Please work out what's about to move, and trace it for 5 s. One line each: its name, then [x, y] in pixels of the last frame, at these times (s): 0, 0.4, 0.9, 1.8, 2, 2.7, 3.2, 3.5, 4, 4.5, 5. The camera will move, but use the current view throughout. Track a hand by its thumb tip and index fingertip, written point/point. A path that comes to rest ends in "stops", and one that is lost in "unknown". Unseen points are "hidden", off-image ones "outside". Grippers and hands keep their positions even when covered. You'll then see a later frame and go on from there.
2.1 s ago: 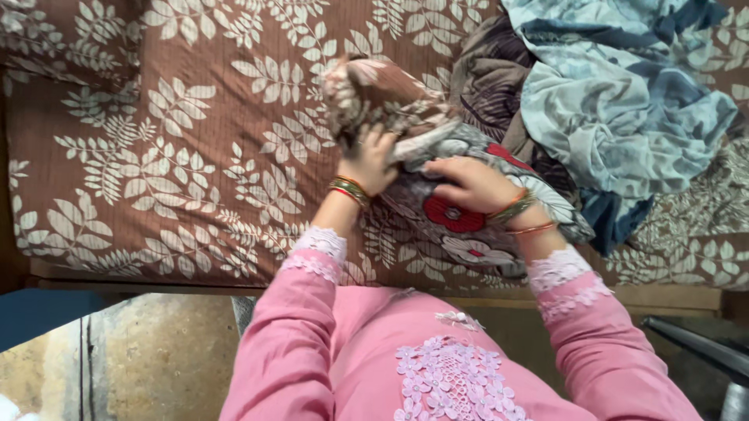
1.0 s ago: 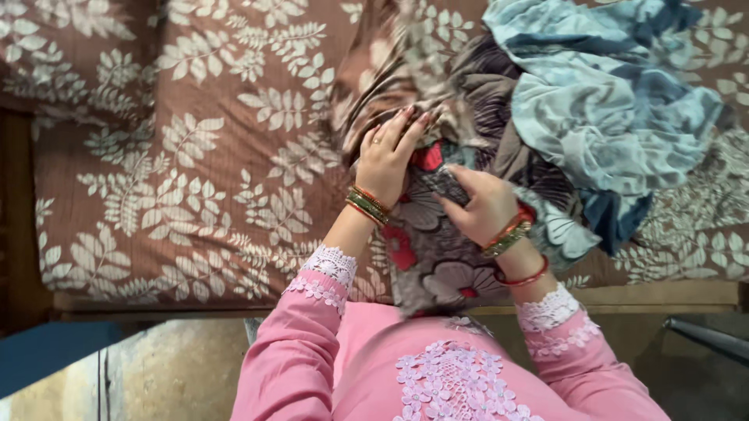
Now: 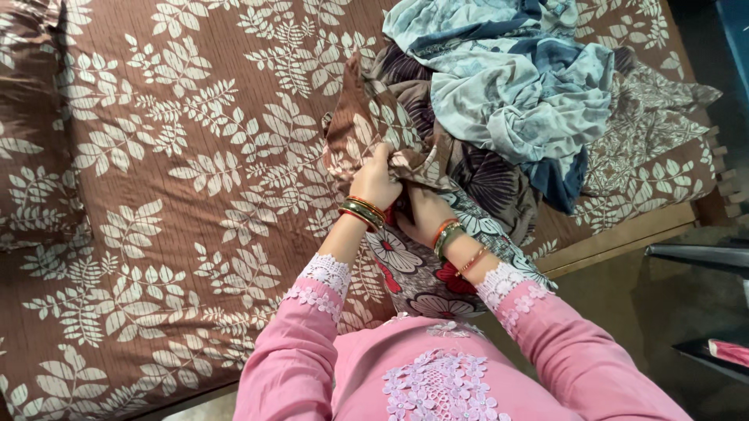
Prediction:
grey pillow with red and white flowers: [427, 263] [425, 264] [420, 270] [410, 276] [412, 276] [401, 235] [305, 262] [313, 271] [319, 260] [312, 239] [300, 242]
brown leaf-print pillowcase: [374, 129] [371, 128] [372, 148] [358, 170] [358, 161] [318, 153] [278, 153] [283, 154] [283, 155] [295, 143] [301, 144]
left hand: [393, 178]/[389, 150] [390, 164]/[391, 141] [426, 201]/[411, 186] [404, 139]/[391, 141] [419, 160]/[422, 157] [324, 210]/[313, 188] [276, 195]/[263, 159] [313, 198]/[311, 191] [306, 226]/[295, 200] [326, 241]/[317, 214] [298, 222]/[289, 216]
right hand: [398, 214]/[405, 176] [384, 196]/[389, 184] [409, 169]/[419, 181] [365, 174]/[380, 166] [359, 191]/[368, 175] [415, 192]/[407, 174] [313, 250]/[307, 216] [293, 269]/[293, 231] [326, 213]/[330, 203] [369, 192]/[369, 183] [367, 204]/[368, 200]

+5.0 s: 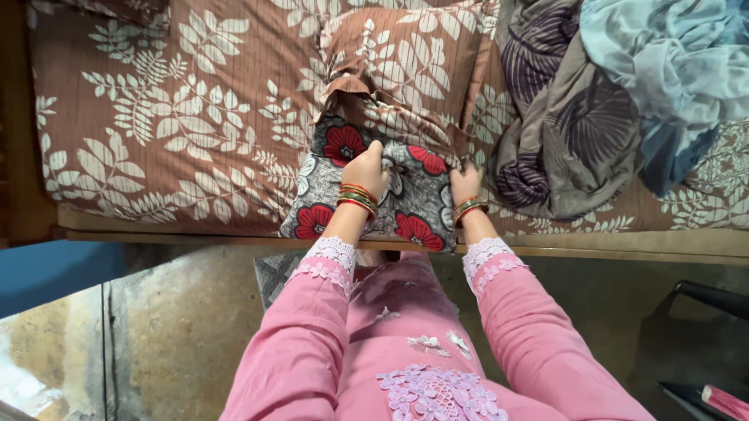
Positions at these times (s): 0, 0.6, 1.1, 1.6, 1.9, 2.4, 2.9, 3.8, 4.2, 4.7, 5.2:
grey pillow with red and white flowers: [380, 187] [481, 135] [474, 134] [490, 157] [478, 163] [461, 186] [393, 189] [479, 182] [482, 156] [493, 123] [434, 163]
brown leaf-print pillowcase: [407, 70] [493, 24] [499, 22] [493, 36] [501, 34] [469, 59] [472, 72] [495, 60] [495, 44] [495, 18] [474, 50]
left hand: [385, 165]/[378, 155] [404, 167]/[398, 159] [429, 94]/[436, 67] [448, 137]/[448, 139] [455, 150]/[454, 133] [494, 112]/[501, 101] [510, 193]/[507, 190] [399, 139]/[401, 131] [413, 127]/[410, 91] [441, 138]/[435, 134] [356, 134]/[358, 122]
right hand: [454, 166]/[456, 161] [396, 116]/[395, 107] [449, 173]/[473, 119] [447, 173]/[468, 133] [462, 161]/[478, 130] [479, 171]/[516, 152] [472, 151]/[481, 155] [425, 178]/[435, 145] [489, 152]/[489, 134] [538, 95]/[543, 95] [388, 189]/[406, 148]

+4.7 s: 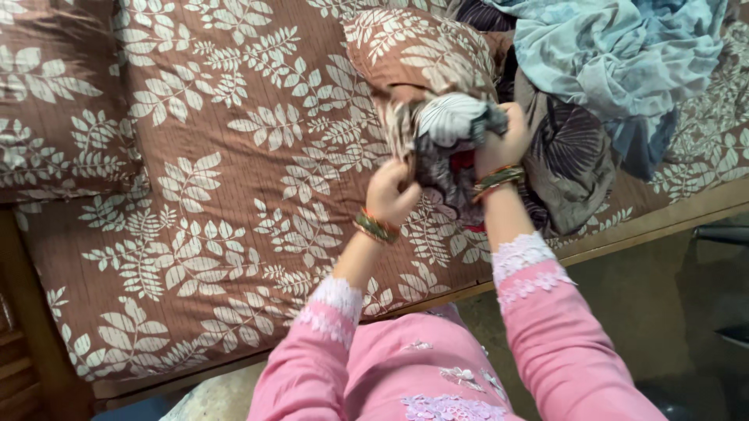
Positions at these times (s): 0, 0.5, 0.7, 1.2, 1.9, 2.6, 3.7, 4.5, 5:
grey pillow with red and white flowers: [454, 152] [416, 201] [429, 210] [399, 215] [427, 201] [427, 206] [406, 168] [401, 177] [390, 225]
brown leaf-print pillowcase: [421, 64] [421, 88] [431, 99] [420, 105] [423, 98] [428, 101] [446, 88] [437, 101] [419, 138]
left hand: [410, 180]/[403, 178] [338, 194]/[337, 183] [348, 210]/[353, 202] [407, 241]/[418, 193] [398, 197]/[401, 178] [396, 198]/[400, 179] [472, 145]/[475, 143] [467, 144]/[468, 144] [404, 272]/[415, 271]
right hand: [487, 115]/[491, 115] [380, 237]/[385, 195] [387, 238]/[395, 191] [430, 181]/[438, 162] [482, 146]/[479, 144] [488, 218]/[495, 206] [508, 168]/[519, 149] [446, 213]/[458, 202] [462, 210]/[461, 223]

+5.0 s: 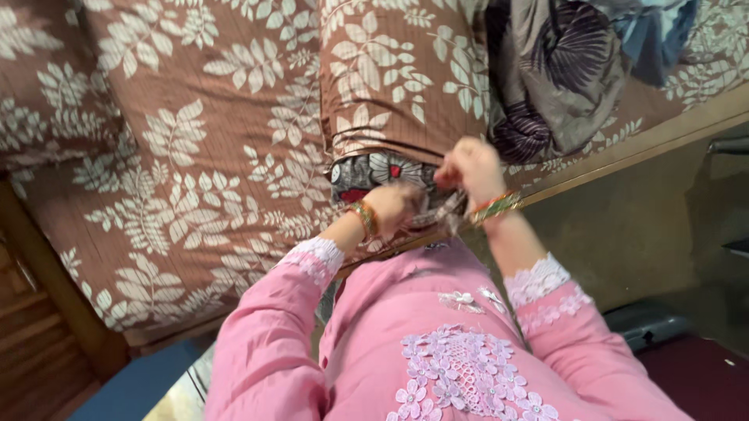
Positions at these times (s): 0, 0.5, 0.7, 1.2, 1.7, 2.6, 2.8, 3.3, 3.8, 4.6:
grey pillow with red and white flowers: [380, 173] [366, 173] [367, 174] [372, 171] [395, 161] [398, 167] [389, 172] hidden hidden hidden
brown leaf-print pillowcase: [404, 76] [399, 83] [396, 86] [391, 84] [395, 86] [399, 72] [399, 76] [422, 64] [421, 73] [422, 83]
left hand: [400, 221]/[411, 220] [322, 180]/[319, 170] [331, 183]/[334, 171] [332, 201]/[331, 191] [344, 198]/[340, 188] [448, 171]/[456, 158] [434, 182]/[446, 166] [407, 125]/[408, 109] [426, 149]/[426, 138] [364, 151]/[355, 145]
right hand: [453, 149]/[453, 162] [368, 181]/[356, 164] [391, 170]/[385, 164] [398, 177]/[393, 176] [349, 181]/[347, 195] [483, 173]/[487, 169] [481, 163]/[483, 158] [488, 134]/[495, 132] [462, 100]/[463, 92] [382, 172]/[393, 167]

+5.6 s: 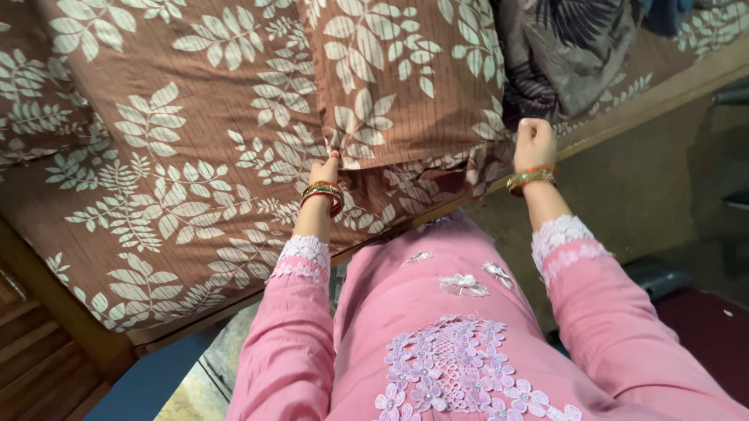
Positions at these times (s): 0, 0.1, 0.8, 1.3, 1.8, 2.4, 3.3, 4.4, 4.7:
brown leaf-print pillowcase: [407, 80] [406, 79] [396, 73] [382, 63] [371, 64] [368, 61] [370, 78] [388, 67] [401, 74]
left hand: [334, 152]/[333, 166] [336, 149]/[342, 165] [309, 148]/[295, 155] [373, 95]/[362, 47] [370, 89]/[361, 53] [366, 109]/[355, 61] [356, 42]/outside [338, 163]/[307, 159] [327, 172]/[327, 175]
right hand: [523, 117]/[525, 121] [516, 123]/[515, 142] [490, 134]/[501, 133] [362, 91]/[373, 41] [366, 79]/[372, 48] [360, 106]/[367, 61] [361, 43]/[374, 8] [464, 142]/[480, 147] [492, 143]/[482, 157]

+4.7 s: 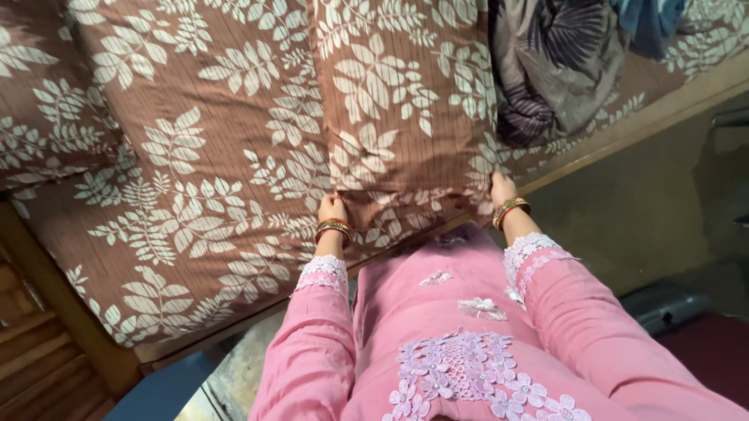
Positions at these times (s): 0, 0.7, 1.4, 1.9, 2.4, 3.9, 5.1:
brown leaf-print pillowcase: [407, 99] [409, 86] [385, 84] [390, 95] [426, 95] [329, 162] [324, 158]
left hand: [337, 192]/[337, 194] [321, 177]/[295, 168] [434, 198]/[414, 158] [308, 149]/[312, 161] [284, 113]/[286, 119] [314, 178]/[275, 145] [341, 160]/[316, 112]
right hand: [495, 163]/[486, 176] [492, 140]/[489, 141] [415, 191]/[412, 189] [490, 182]/[483, 181] [590, 73]/[581, 89] [337, 162]/[342, 116] [369, 146]/[383, 100]

